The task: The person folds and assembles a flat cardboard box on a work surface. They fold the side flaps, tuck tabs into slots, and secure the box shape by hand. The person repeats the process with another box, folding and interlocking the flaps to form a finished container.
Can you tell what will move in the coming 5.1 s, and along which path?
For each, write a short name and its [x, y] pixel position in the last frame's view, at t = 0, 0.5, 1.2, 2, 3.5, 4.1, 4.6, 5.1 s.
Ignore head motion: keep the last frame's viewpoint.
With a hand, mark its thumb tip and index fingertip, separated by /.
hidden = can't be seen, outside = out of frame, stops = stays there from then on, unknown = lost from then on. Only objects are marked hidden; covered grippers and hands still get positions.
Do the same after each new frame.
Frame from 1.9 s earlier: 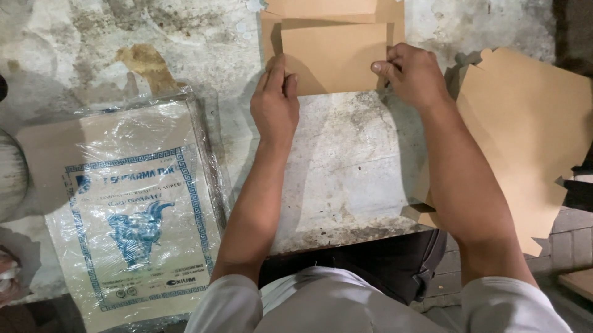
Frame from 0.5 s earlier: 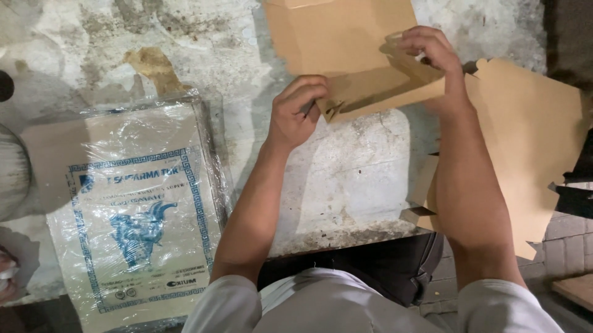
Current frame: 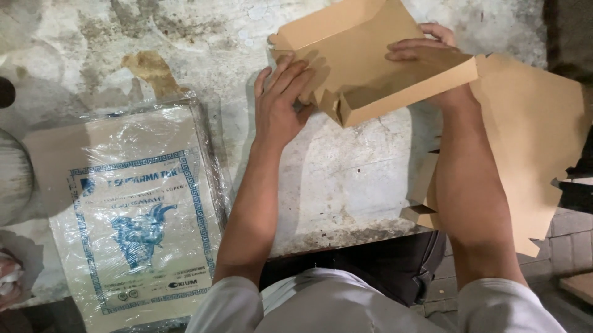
brown cardboard box: [366, 63] [362, 51] [343, 56] [362, 78] [355, 56] [318, 48] [343, 54] [311, 59]
left hand: [319, 98]/[316, 75] [329, 100]/[308, 109] [322, 91]/[296, 89] [304, 93]/[318, 102] [272, 74]/[257, 54] [313, 100]/[325, 101] [265, 89]/[280, 60] [351, 125]/[345, 109]
right hand: [398, 73]/[412, 38] [384, 81]/[395, 75] [370, 84]/[402, 76] [424, 56]/[415, 57] [438, 31]/[447, 24] [378, 79]/[383, 84] [410, 61]/[410, 56] [365, 80]/[374, 80]

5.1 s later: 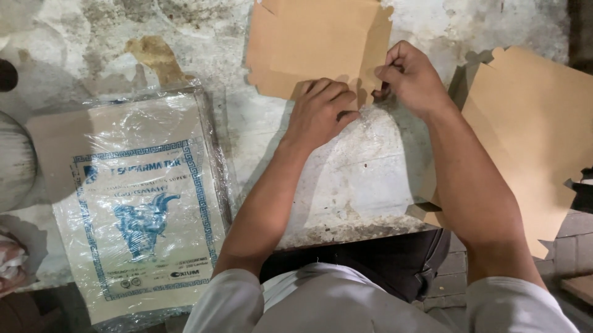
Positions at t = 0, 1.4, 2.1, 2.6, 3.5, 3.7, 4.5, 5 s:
brown cardboard box: [320, 44] [307, 49] [302, 57] [305, 56] [304, 55] [302, 55] [301, 54] [290, 53]
left hand: [359, 115]/[353, 98] [334, 102]/[332, 99] [331, 98]/[328, 110] [336, 98]/[332, 107] [337, 99]/[331, 106] [338, 98]/[333, 110] [345, 98]/[339, 115] [339, 93]/[330, 105]
right hand: [376, 68]/[385, 68] [350, 101]/[357, 99] [348, 113]/[356, 105] [346, 109]/[360, 106] [346, 105]/[357, 103] [346, 102]/[355, 99] [345, 97]/[357, 91] [346, 91]/[341, 91]

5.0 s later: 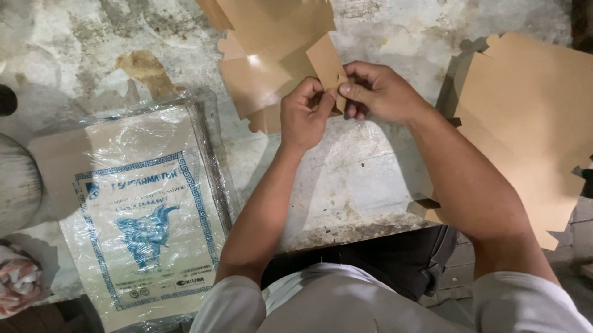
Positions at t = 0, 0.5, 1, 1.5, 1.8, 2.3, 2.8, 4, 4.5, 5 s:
brown cardboard box: [280, 54] [280, 53] [269, 57] [271, 54] [259, 62] [258, 63] [261, 59] [297, 74] [305, 69] [297, 73]
left hand: [332, 90]/[324, 104] [332, 90]/[330, 72] [330, 89]/[325, 100] [329, 96]/[313, 109] [335, 95]/[318, 110] [354, 102]/[334, 105] [340, 107]/[331, 107] [302, 160]/[311, 148] [326, 109]/[316, 115] [328, 112]/[325, 106]
right hand: [340, 88]/[336, 88] [337, 94]/[342, 82] [341, 89]/[339, 74] [333, 118]/[333, 68] [334, 102]/[332, 74] [340, 100]/[339, 94] [343, 104]/[343, 95] [372, 102]/[350, 76] [357, 88]/[354, 81] [344, 91]/[346, 70]

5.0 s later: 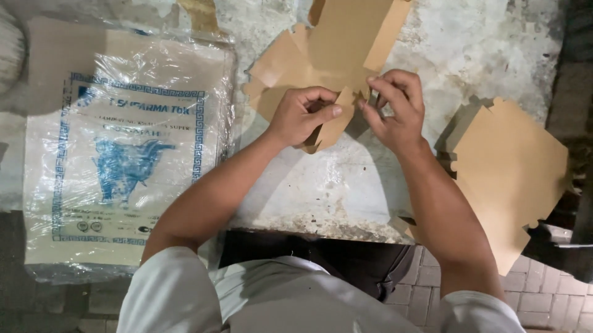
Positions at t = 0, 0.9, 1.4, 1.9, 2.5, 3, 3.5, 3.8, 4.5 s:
brown cardboard box: [326, 65] [308, 65] [306, 69] [321, 66] [327, 66] [315, 72] [318, 71] [312, 73] [311, 76]
left hand: [340, 110]/[339, 104] [341, 109]/[342, 108] [339, 109]/[337, 115] [343, 115]/[341, 122] [340, 111]/[344, 115] [341, 104]/[344, 108] [343, 106]/[346, 109] [343, 114]/[340, 115] [341, 113]/[341, 110]
right hand: [361, 96]/[372, 76] [356, 106]/[353, 103] [348, 113]/[344, 107] [356, 104]/[365, 110] [359, 103]/[384, 87] [351, 111]/[372, 93] [347, 118]/[354, 81] [342, 121]/[347, 82] [349, 113]/[356, 97]

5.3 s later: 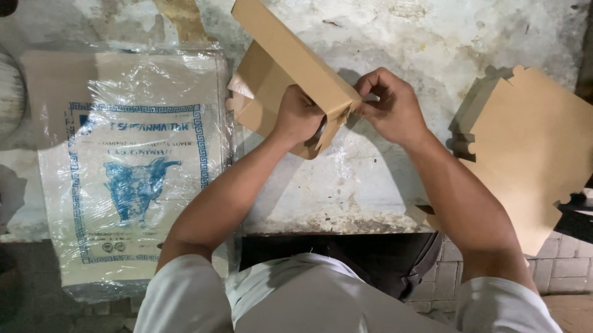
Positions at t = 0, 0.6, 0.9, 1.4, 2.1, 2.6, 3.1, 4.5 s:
brown cardboard box: [292, 76] [297, 74] [302, 69] [301, 71] [298, 73] [298, 70] [293, 70] [305, 58]
left hand: [328, 99]/[324, 115] [337, 94]/[332, 106] [342, 99]/[345, 89] [344, 100]/[330, 84] [342, 99]/[327, 87] [346, 98]/[329, 86] [344, 98]/[332, 83] [354, 110]/[361, 72]
right hand: [349, 106]/[365, 92] [345, 107]/[362, 94] [348, 102]/[357, 83] [347, 106]/[359, 90] [349, 110]/[362, 92] [351, 106]/[364, 89] [352, 95]/[364, 89] [354, 93]/[364, 71]

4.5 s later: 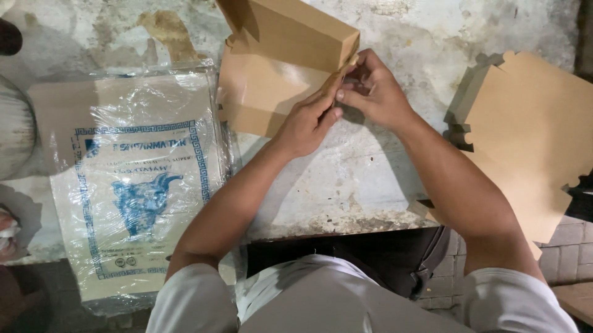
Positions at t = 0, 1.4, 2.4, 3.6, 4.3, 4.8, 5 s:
brown cardboard box: [285, 63] [313, 64] [351, 39] [386, 26] [375, 40] stops
left hand: [340, 108]/[342, 70] [338, 109]/[320, 110] [292, 73]/[286, 52] [345, 108]/[352, 91] [337, 102]/[346, 97] [336, 95]/[341, 96] [336, 92]/[340, 96]
right hand: [337, 92]/[345, 69] [358, 128]/[369, 35] [403, 70]/outside [359, 98]/[364, 75] [347, 99]/[349, 94] [350, 103]/[346, 85] [348, 105]/[344, 85]

